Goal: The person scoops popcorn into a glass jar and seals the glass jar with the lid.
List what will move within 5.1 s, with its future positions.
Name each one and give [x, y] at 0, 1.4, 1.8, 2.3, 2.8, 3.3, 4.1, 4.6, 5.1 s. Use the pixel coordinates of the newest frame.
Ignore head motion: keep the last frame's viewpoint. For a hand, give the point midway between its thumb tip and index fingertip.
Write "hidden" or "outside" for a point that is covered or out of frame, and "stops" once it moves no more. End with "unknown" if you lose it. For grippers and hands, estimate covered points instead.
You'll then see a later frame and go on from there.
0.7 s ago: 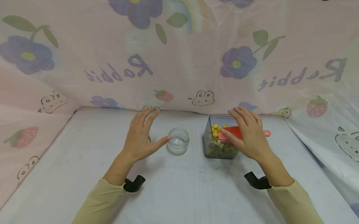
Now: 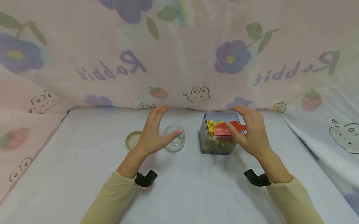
pink plastic scoop: [231, 128] [231, 128] [231, 128] [231, 128] [231, 128] [234, 129] [234, 126] [235, 119] [234, 121]
left hand: [177, 119] [208, 123] [212, 125] unknown
right hand: [233, 117] [252, 123] [256, 126] [256, 128] [255, 128] [253, 130] [253, 127] [254, 119] [251, 118]

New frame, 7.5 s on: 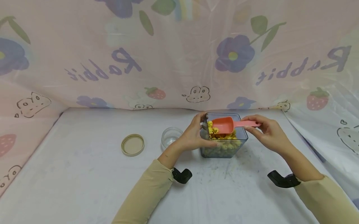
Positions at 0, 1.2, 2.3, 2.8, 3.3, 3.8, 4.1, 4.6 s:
pink plastic scoop: [229, 125] [229, 125] [231, 122] [231, 119] [227, 117] [221, 114] [217, 114] [213, 114]
left hand: [215, 128] [214, 127] [214, 127] [214, 127] [201, 129] [192, 131] [187, 133] [179, 136]
right hand: [246, 125] [246, 126] [249, 124] [249, 122] [246, 119] [241, 117] [237, 115] [233, 114]

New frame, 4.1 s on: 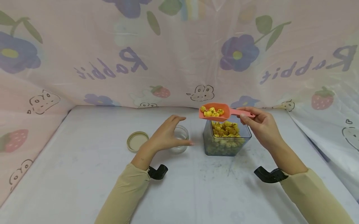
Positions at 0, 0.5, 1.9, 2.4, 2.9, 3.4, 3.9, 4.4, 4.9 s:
pink plastic scoop: [221, 112] [217, 112] [203, 115] [201, 118] [199, 121] [197, 124] [197, 124] [202, 122] [210, 116]
left hand: [191, 131] [184, 133] [178, 136] stops
right hand: [241, 114] [237, 113] [221, 114] [218, 116] [216, 118] [214, 121] [213, 122] [218, 119] [229, 115]

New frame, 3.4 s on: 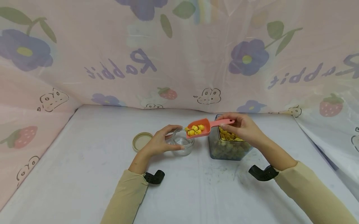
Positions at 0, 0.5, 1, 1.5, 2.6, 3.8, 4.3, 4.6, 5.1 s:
pink plastic scoop: [204, 127] [204, 127] [209, 124] [218, 118] [241, 117] [249, 122] [250, 126] stops
left hand: [184, 138] [184, 138] [183, 138] [184, 138] [203, 128] [221, 129] stops
right hand: [221, 124] [220, 125] [226, 122] [237, 119] [263, 120] [271, 124] [271, 126] [271, 126] [266, 123]

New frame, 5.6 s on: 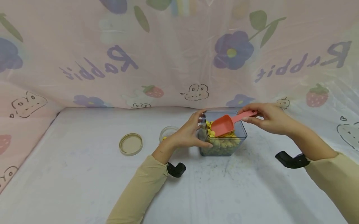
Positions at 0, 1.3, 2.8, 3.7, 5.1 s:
pink plastic scoop: [228, 124] [225, 125] [225, 124] [227, 120] [223, 113]

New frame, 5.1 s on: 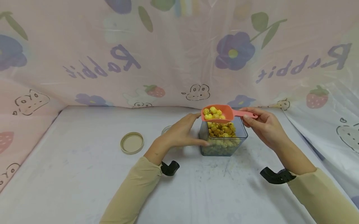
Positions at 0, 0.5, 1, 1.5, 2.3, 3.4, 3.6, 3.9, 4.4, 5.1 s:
pink plastic scoop: [224, 113] [218, 113] [209, 113] [201, 116] [193, 121] [192, 123] [192, 124] [192, 124] [195, 123] [208, 117]
left hand: [207, 128] [194, 129] [182, 132] [175, 135] stops
right hand: [244, 115] [238, 114] [229, 113] [220, 114] [210, 118] [208, 121] [208, 121] [208, 121] [212, 120] [227, 117]

